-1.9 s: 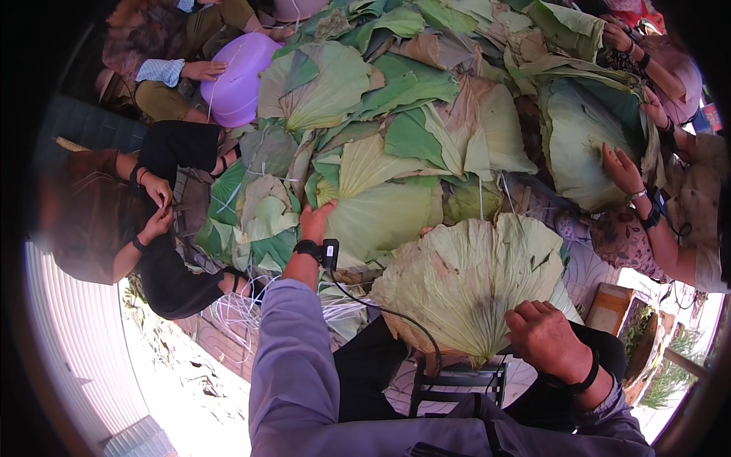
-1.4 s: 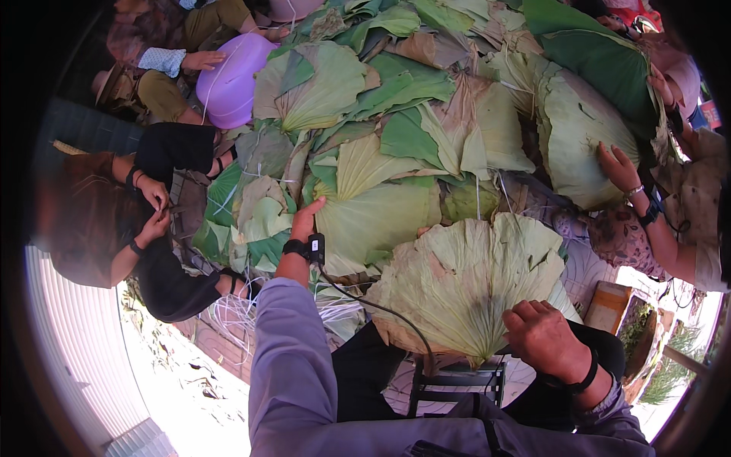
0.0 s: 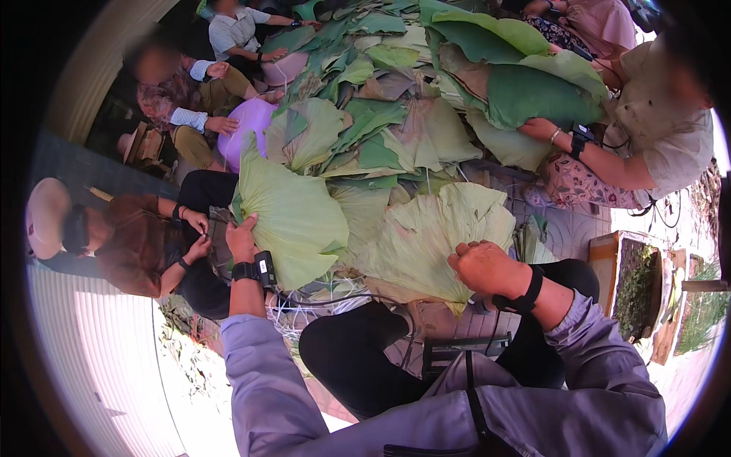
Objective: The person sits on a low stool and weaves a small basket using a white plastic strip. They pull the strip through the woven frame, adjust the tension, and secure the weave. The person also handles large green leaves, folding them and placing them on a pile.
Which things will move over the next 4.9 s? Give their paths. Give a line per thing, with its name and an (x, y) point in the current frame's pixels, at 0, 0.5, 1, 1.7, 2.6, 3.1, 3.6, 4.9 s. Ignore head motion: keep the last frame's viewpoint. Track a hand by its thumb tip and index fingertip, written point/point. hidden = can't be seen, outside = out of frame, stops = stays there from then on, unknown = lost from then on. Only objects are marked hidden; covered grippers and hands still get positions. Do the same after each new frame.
bunch of folded lotus leaves: (283, 217) (267, 199) (358, 217) (353, 220) (360, 215) (361, 216) (372, 227) (425, 245)
pale green folded lotus leaf: (292, 217) (280, 192) (369, 215) (366, 217) (371, 218) (371, 219) (384, 226) (453, 259)
left hand: (256, 213)/(249, 211) (240, 223)/(236, 212) (312, 223)/(305, 212) (312, 224)/(304, 215) (315, 222)/(314, 216) (317, 219)/(310, 212) (340, 229)/(322, 213) (438, 257)/(421, 224)
right hand: (467, 270)/(465, 265) (470, 253)/(470, 236) (442, 342)/(445, 329) (437, 370)/(437, 357) (434, 380)/(435, 366) (423, 371)/(426, 355) (440, 294)/(440, 277) (429, 270)/(439, 226)

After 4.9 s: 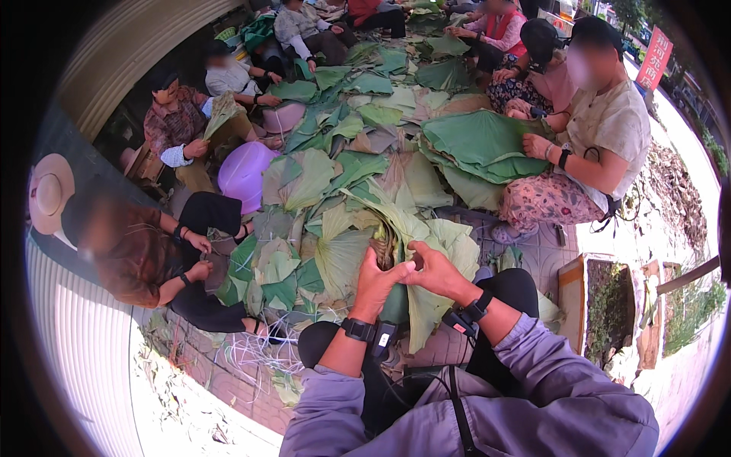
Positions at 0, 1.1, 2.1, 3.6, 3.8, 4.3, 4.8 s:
bunch of folded lotus leaves: (397, 257) (389, 261) (364, 257) (289, 254) (291, 251) (300, 253) (331, 239)
pale green folded lotus leaf: (420, 268) (421, 270) (439, 247) (411, 269) (409, 269) (411, 276) (449, 264)
left hand: (407, 263)/(394, 240) (389, 258)/(374, 239) (333, 255)/(324, 249) (267, 264)/(267, 262) (267, 263)/(268, 259) (274, 261)/(270, 258) (303, 252)/(291, 240)
right hand: (401, 278)/(409, 246) (430, 264)/(423, 248) (467, 241)/(456, 231) (427, 303)/(423, 298) (426, 294)/(422, 290) (440, 304)/(428, 298) (425, 274)/(421, 268)

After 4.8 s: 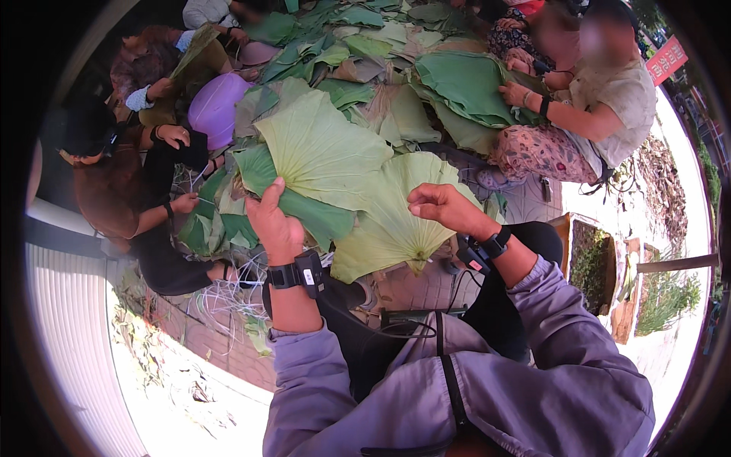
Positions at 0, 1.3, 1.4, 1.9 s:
bunch of folded lotus leaves: (311, 166) (383, 165) (384, 164) (392, 166)
left hand: (278, 180)/(265, 167) (387, 190)/(379, 167) (388, 190)/(379, 167) (383, 192)/(374, 165)
right hand: (414, 210)/(410, 203) (393, 193)/(396, 178) (393, 193)/(396, 179) (399, 202)/(398, 191)

